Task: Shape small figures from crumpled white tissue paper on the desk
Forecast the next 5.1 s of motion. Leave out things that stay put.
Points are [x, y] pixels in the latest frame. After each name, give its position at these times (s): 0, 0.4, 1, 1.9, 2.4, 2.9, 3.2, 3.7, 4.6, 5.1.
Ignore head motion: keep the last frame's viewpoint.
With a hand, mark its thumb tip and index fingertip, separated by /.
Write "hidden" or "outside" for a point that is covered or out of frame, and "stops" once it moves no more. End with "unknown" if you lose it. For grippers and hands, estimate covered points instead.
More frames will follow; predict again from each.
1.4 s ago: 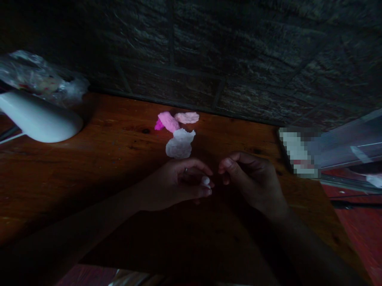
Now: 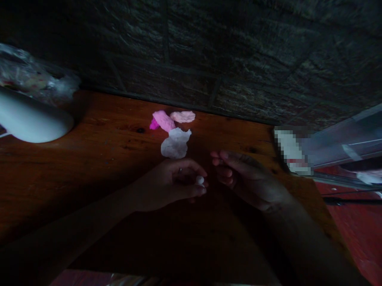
small white tissue paper figure: [200, 182] [200, 180] [198, 178] [199, 181] [200, 180] [199, 181] [200, 181] [200, 173] [201, 173] [202, 183]
left hand: [208, 192]/[206, 182] [209, 189]/[205, 180] [206, 188]/[203, 178] [206, 192]/[203, 180] [208, 190]/[204, 180] [208, 191]/[204, 181] [209, 192]/[204, 182] [208, 184]/[204, 173] [207, 182]/[205, 173] [209, 187]/[210, 180]
right hand: [219, 154]/[212, 155] [227, 159]/[216, 154] [230, 164]/[220, 164] [240, 173]/[236, 174] [242, 160]/[235, 158] [233, 148]/[230, 148] [236, 146]/[232, 147] [203, 173]/[202, 176] [207, 169]/[203, 170] [210, 181]/[204, 180]

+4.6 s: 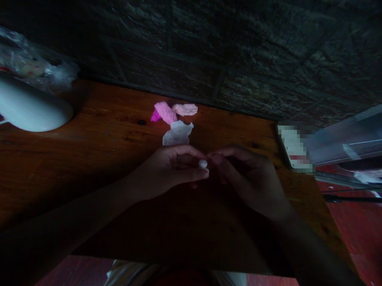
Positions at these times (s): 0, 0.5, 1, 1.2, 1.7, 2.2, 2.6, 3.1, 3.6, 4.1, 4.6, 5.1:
small white tissue paper figure: [204, 165] [204, 174] [204, 175] [205, 174] [205, 175] [206, 174] [206, 173] [205, 164] [204, 162] [205, 163] [202, 158] [202, 159]
left hand: [210, 174]/[208, 165] [212, 178]/[213, 172] [210, 182]/[212, 175] [212, 181]/[213, 175] [211, 182]/[212, 174] [212, 181]/[213, 171] [211, 179]/[215, 170] [210, 171]/[210, 159] [211, 170]/[208, 158] [211, 170]/[209, 160] [208, 168]/[205, 157] [208, 170]/[205, 157]
right hand: [211, 161]/[206, 162] [214, 173]/[207, 171] [212, 175]/[208, 175] [213, 173]/[212, 173] [211, 174]/[211, 173] [212, 173]/[212, 174] [211, 175]/[210, 173] [213, 164]/[211, 162] [207, 161]/[207, 164] [211, 157]/[209, 163] [208, 166]/[206, 162] [207, 165]/[206, 164]

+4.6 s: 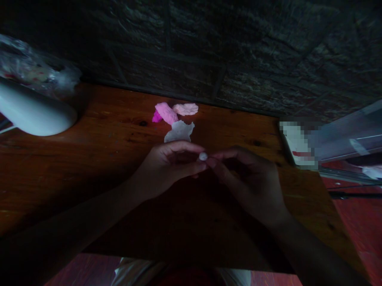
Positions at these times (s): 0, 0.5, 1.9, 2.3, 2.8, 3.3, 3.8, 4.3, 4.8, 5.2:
small white tissue paper figure: [204, 157] [203, 159] [207, 162] [208, 164] [208, 168] [208, 170] [207, 166] [208, 158] [241, 145] [221, 150]
left hand: [210, 167]/[206, 156] [210, 169]/[206, 156] [212, 171]/[211, 161] [213, 173]/[210, 161] [214, 176]/[215, 165] [216, 179]/[215, 170] [211, 174]/[213, 160] [211, 164]/[214, 148] [245, 153]/[245, 137] [230, 163]/[218, 149]
right hand: [209, 165]/[208, 162] [209, 164]/[207, 163] [210, 159]/[209, 163] [213, 159]/[211, 160] [211, 169]/[211, 169] [211, 173]/[212, 171] [221, 155]/[223, 161] [221, 149]/[218, 152] [261, 132]/[251, 131] [240, 158]/[237, 152]

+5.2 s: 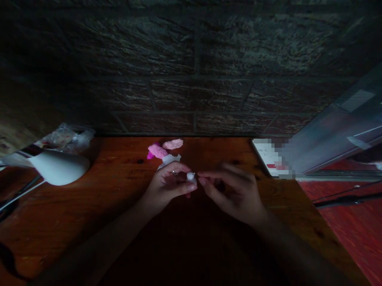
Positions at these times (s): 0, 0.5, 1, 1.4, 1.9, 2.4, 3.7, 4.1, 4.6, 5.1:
small white tissue paper figure: [192, 178] [194, 183] [194, 184] [191, 194] [197, 217] [197, 213] [195, 208] [194, 205] [187, 196] [188, 195]
left hand: [198, 187]/[191, 177] [201, 193]/[192, 181] [204, 196]/[195, 184] [200, 205]/[192, 192] [199, 240]/[200, 215] [196, 232]/[202, 211] [199, 225]/[203, 210] [199, 218]/[199, 206] [192, 199]/[193, 196] [180, 182]/[185, 180]
right hand: [203, 182]/[198, 178] [199, 185]/[197, 184] [202, 185]/[198, 186] [197, 191]/[196, 194] [192, 169]/[193, 173] [173, 169]/[172, 172] [177, 167]/[179, 169] [176, 164]/[177, 161] [182, 167]/[179, 165] [182, 181]/[181, 173]

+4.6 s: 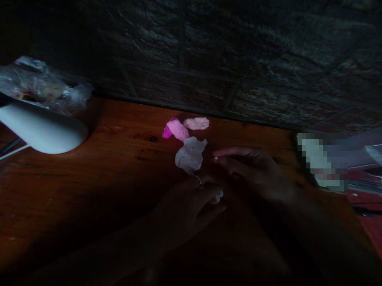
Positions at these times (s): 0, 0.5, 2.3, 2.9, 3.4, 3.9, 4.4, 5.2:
small white tissue paper figure: [216, 196] [219, 197] [219, 197] [224, 192] [230, 191] stops
left hand: [222, 202]/[223, 198] [214, 180]/[222, 180] [193, 157]/[193, 161] [228, 198]/[231, 190] [239, 201]/[235, 188] [236, 201]/[232, 187] [237, 202]/[232, 187] [236, 204]/[233, 190]
right hand: [217, 160]/[212, 155] [222, 182]/[218, 169] [237, 174]/[233, 178] [250, 167]/[239, 172] [252, 176]/[248, 160] [253, 181]/[248, 156] [254, 175]/[247, 159] [250, 185]/[245, 164]

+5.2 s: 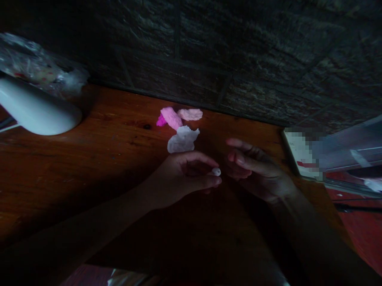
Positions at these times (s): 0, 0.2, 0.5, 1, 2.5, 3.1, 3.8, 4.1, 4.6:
small white tissue paper figure: [216, 172] [216, 172] [215, 172] [249, 29] [221, 183] stops
left hand: [221, 181]/[219, 171] [221, 181]/[219, 170] [221, 180]/[218, 170] [249, 42]/[239, 41] [229, 196]/[224, 178] [227, 196]/[221, 177] stops
right hand: [231, 160]/[229, 143] [233, 160]/[230, 143] [231, 155]/[230, 148] [259, 139]/[254, 125] [237, 164]/[237, 152] [233, 170]/[237, 158] [261, 168]/[247, 149] [257, 168]/[246, 150] [241, 169]/[242, 157]

